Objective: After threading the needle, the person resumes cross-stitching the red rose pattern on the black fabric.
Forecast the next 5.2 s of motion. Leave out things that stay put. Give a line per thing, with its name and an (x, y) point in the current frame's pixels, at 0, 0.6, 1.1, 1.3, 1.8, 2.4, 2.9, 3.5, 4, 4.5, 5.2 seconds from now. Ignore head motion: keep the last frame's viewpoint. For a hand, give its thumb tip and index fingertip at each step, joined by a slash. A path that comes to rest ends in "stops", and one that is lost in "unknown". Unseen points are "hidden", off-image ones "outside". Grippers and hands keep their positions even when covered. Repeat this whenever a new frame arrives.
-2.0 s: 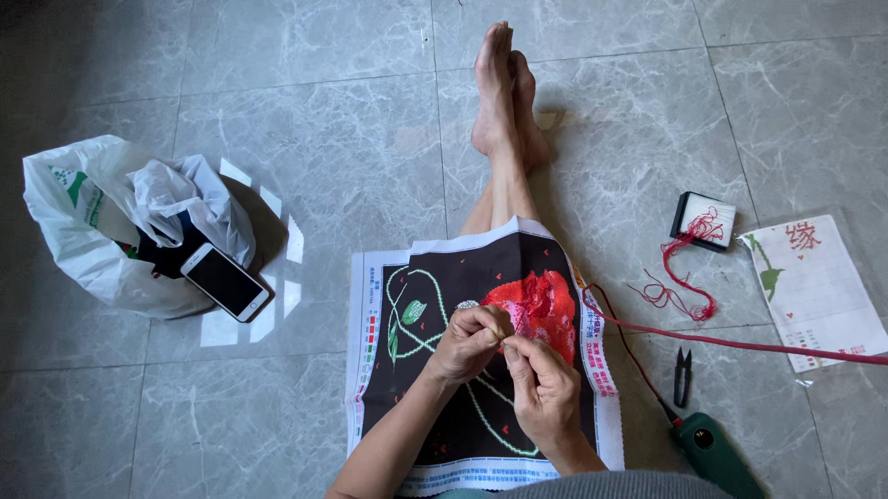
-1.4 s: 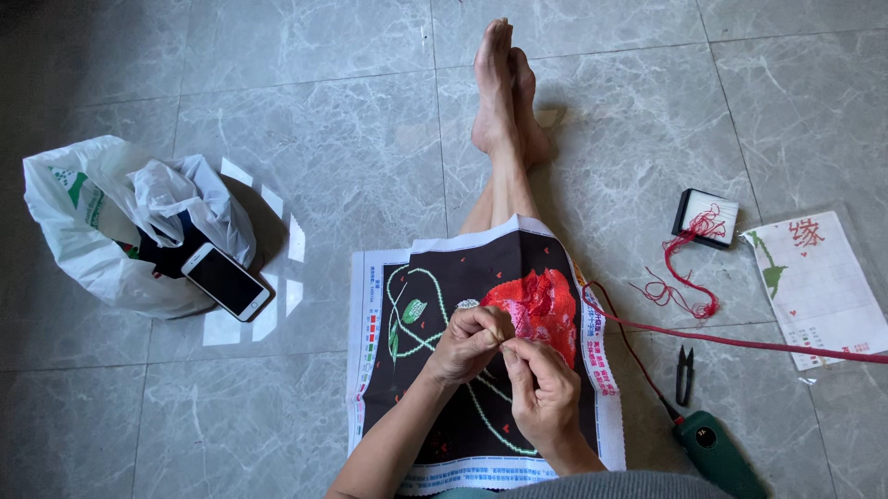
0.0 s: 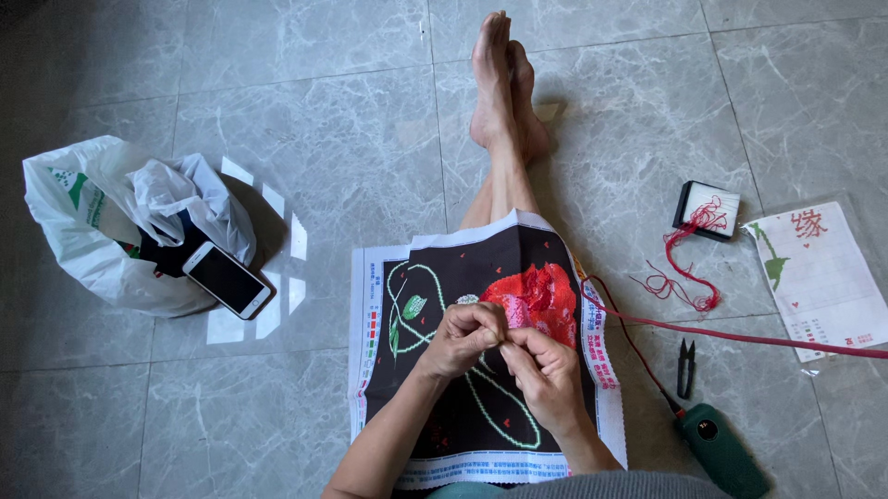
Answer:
small sewing needle: (501, 340) (497, 336) (500, 336) (497, 339) (497, 340) (495, 343) (499, 343) (500, 343) (501, 341) (506, 327) (507, 316)
thin strand of embroidery thread: (498, 337) (496, 329) (498, 329) (495, 334) (495, 335) (494, 338) (496, 339) (498, 339) (498, 337) (505, 323) (505, 312)
left hand: (497, 335)/(499, 339) (495, 318)/(495, 319) (487, 322)/(490, 324) (489, 325)/(493, 327) (492, 332)/(495, 332) (493, 334)/(495, 334) (492, 335)/(495, 334) (494, 337)/(497, 337) (492, 336)/(497, 337) (505, 319)/(507, 325) (503, 314)/(500, 322)
right hand: (502, 346)/(495, 353) (503, 340)/(497, 351) (510, 343)/(503, 337) (509, 343)/(501, 343) (504, 346)/(499, 350) (503, 349)/(497, 356) (504, 349)/(493, 356) (504, 350)/(495, 358) (505, 349)/(495, 356) (509, 337)/(504, 346) (515, 324)/(508, 317)

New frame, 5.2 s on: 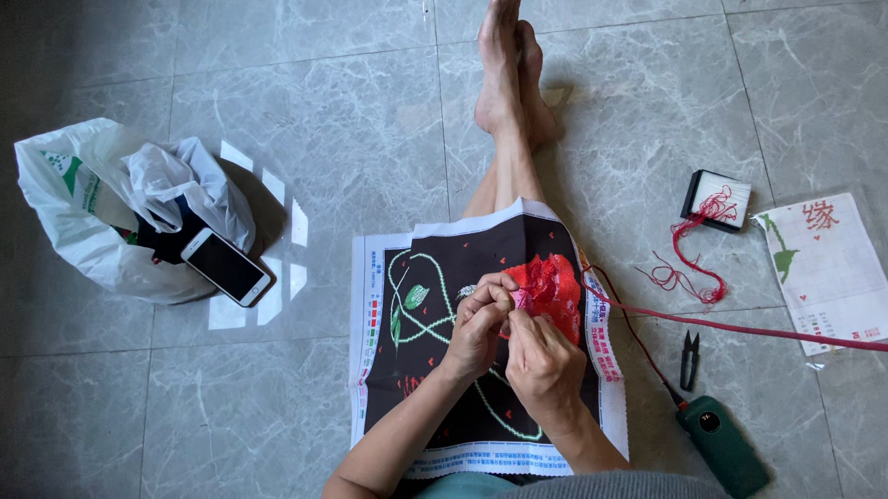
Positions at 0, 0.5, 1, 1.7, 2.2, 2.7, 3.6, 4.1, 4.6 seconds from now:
small sewing needle: (511, 310) (509, 311) (506, 320) (503, 326) (501, 327) (499, 328) (501, 335) stops
thin strand of embroidery thread: (508, 306) (502, 296) (500, 307) (500, 320) (500, 321) (497, 322) (498, 331) stops
left hand: (506, 308)/(503, 316) (496, 287)/(517, 271) (493, 301)/(495, 304) (494, 315)/(498, 317) (498, 322)/(501, 320) (496, 322)/(499, 322) (495, 330)/(498, 329) (495, 335)/(498, 333) (493, 339)/(497, 337)
right hand: (518, 319)/(512, 312) (523, 316)/(515, 310) (517, 330)/(511, 327) (512, 336)/(504, 332) (509, 338)/(503, 332) (508, 340)/(502, 332) (503, 342)/(503, 357) (504, 345)/(501, 356) (505, 349)/(498, 356)

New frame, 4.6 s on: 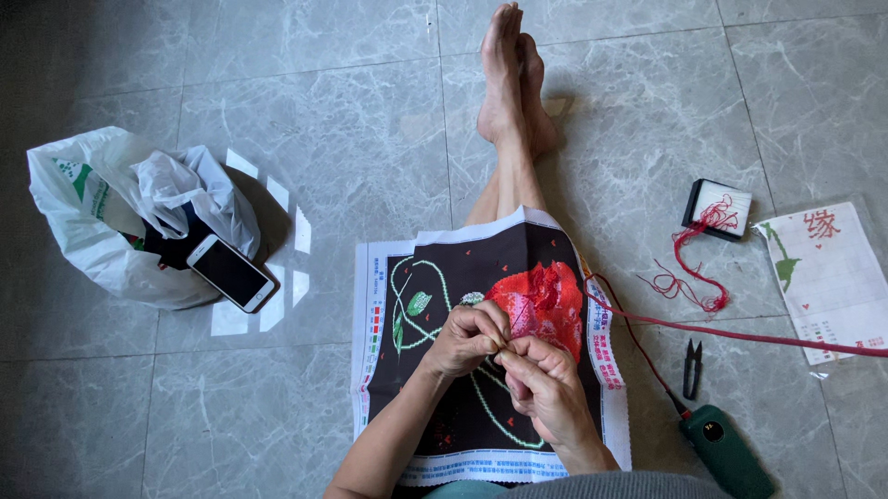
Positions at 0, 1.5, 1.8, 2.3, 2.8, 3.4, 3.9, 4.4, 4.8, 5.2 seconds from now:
small sewing needle: (501, 348) (514, 327) (515, 316) (515, 311) (513, 315) (514, 322) (514, 338) (500, 351) stops
thin strand of embroidery thread: (499, 344) (512, 324) (512, 315) (513, 310) (511, 313) (507, 316) (500, 335) (496, 347) stops
left hand: (494, 345)/(497, 343) (513, 322)/(511, 331) (513, 317)/(512, 322) (511, 310)/(510, 316) (508, 316)/(512, 315) (501, 309)/(508, 312) (498, 329)/(499, 332) (490, 348)/(497, 344) stops
right hand: (505, 355)/(499, 362) (516, 335)/(516, 348) (520, 324)/(517, 319) (527, 332)/(516, 323) (522, 323)/(515, 319) (526, 329)/(521, 327) (525, 345)/(521, 340) (512, 361)/(506, 353) (509, 364)/(503, 357) (510, 361)/(503, 369)

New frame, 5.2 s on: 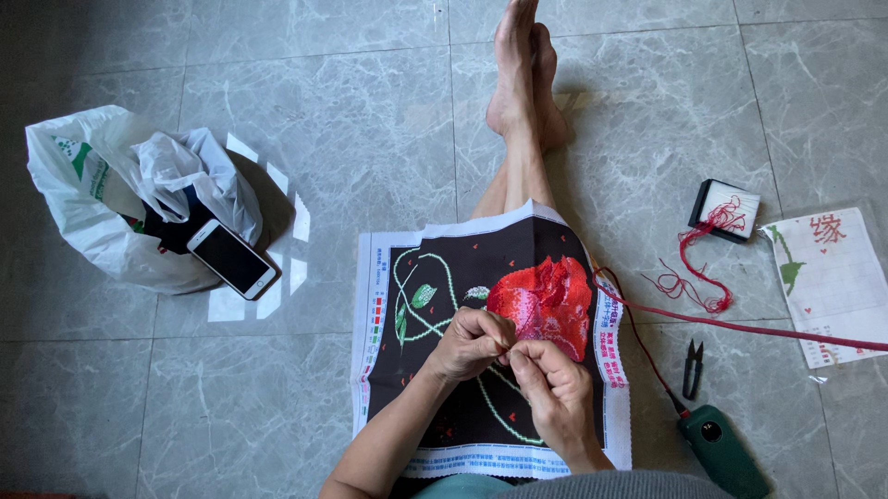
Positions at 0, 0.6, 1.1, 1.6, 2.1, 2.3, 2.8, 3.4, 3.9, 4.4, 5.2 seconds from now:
small sewing needle: (506, 351) (505, 351) (505, 352) (504, 350) (510, 344) (512, 337) (518, 321) (515, 300) (512, 296) (509, 303) (510, 305)
thin strand of embroidery thread: (504, 348) (502, 348) (503, 348) (502, 346) (507, 341) (509, 335) (516, 320) (512, 299) stops
left hand: (498, 348)/(503, 345) (498, 348)/(503, 344) (499, 348)/(503, 344) (499, 348)/(503, 344) (506, 343)/(509, 342) (507, 335)/(510, 334) (514, 318)/(515, 321) (514, 295)/(513, 301) (512, 291)/(519, 285) (515, 294)/(520, 287) (508, 292)/(521, 282)
right hand: (517, 359)/(509, 367) (514, 359)/(512, 355) (512, 360)/(512, 352) (510, 359)/(511, 352) (515, 351)/(515, 344) (516, 342)/(513, 338) (524, 325)/(524, 339) (527, 312)/(519, 303) (517, 298)/(513, 298) stops

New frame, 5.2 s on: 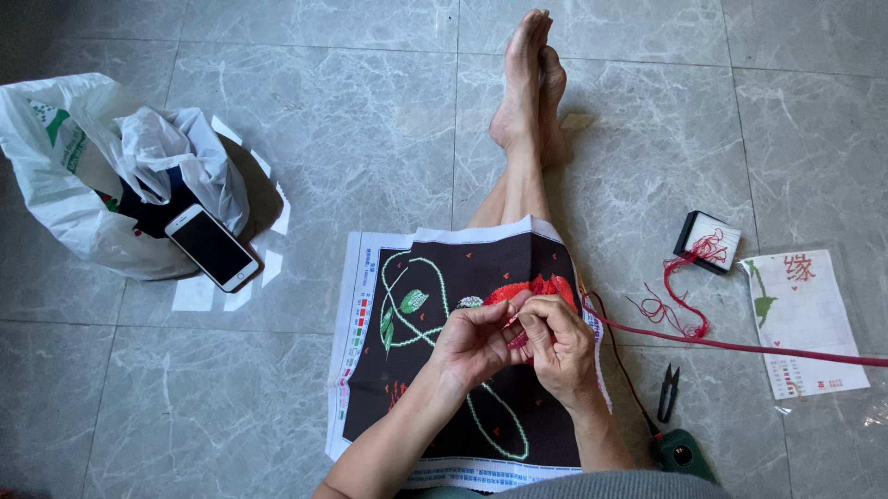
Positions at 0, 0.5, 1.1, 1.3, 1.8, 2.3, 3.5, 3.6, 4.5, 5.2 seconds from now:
small sewing needle: (512, 319) (520, 310) (546, 314) (560, 333) (549, 327) (528, 311) (533, 325) (593, 306) hidden (561, 387)
thin strand of embroidery thread: (512, 309) (516, 305) (530, 306) (532, 319) (530, 321) (524, 307) (529, 328) (555, 317) hidden (531, 347)
left hand: (507, 305)/(520, 296) (513, 306)/(517, 309) (513, 299)/(509, 313) (456, 279)/(515, 272) (464, 322)/(519, 271) (502, 308)/(527, 257) (530, 330)/(530, 327) (523, 325)/(521, 323) (521, 481)/(520, 485) (528, 344)/(529, 341)
right hand: (525, 312)/(520, 316) (530, 306)/(529, 306) (566, 316)/(561, 314) (577, 333)/(577, 338) (556, 338)/(563, 341) (531, 313)/(538, 317) (540, 327)/(538, 317) (598, 314)/(590, 308) (603, 407)/(607, 399) (575, 396)/(574, 384)

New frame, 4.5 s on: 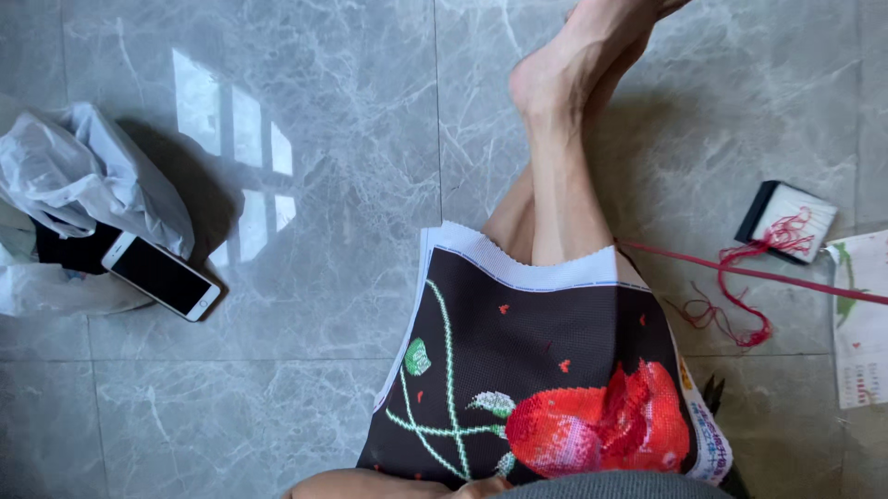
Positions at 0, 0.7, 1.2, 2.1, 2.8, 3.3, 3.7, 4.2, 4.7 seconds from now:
small sewing needle: hidden (548, 393) (508, 361) (515, 367) (505, 366) (505, 368) (505, 371) (505, 371) (509, 363)
left hand: outside (513, 352)/(514, 349) (509, 341)/(508, 340) (501, 351)/(503, 354) (501, 352)/(504, 358) (504, 357)/(504, 363) (506, 358)/(506, 364) (503, 359)/(505, 360) (508, 353)/(508, 357)
right hand: (590, 410)/(593, 402) (563, 400)/(560, 389) (513, 375)/(511, 364) (529, 386)/(521, 369) (516, 379)/(506, 366) (513, 378)/(500, 381) (514, 379)/(501, 382) (514, 382)/(505, 373) (516, 372)/(509, 376)

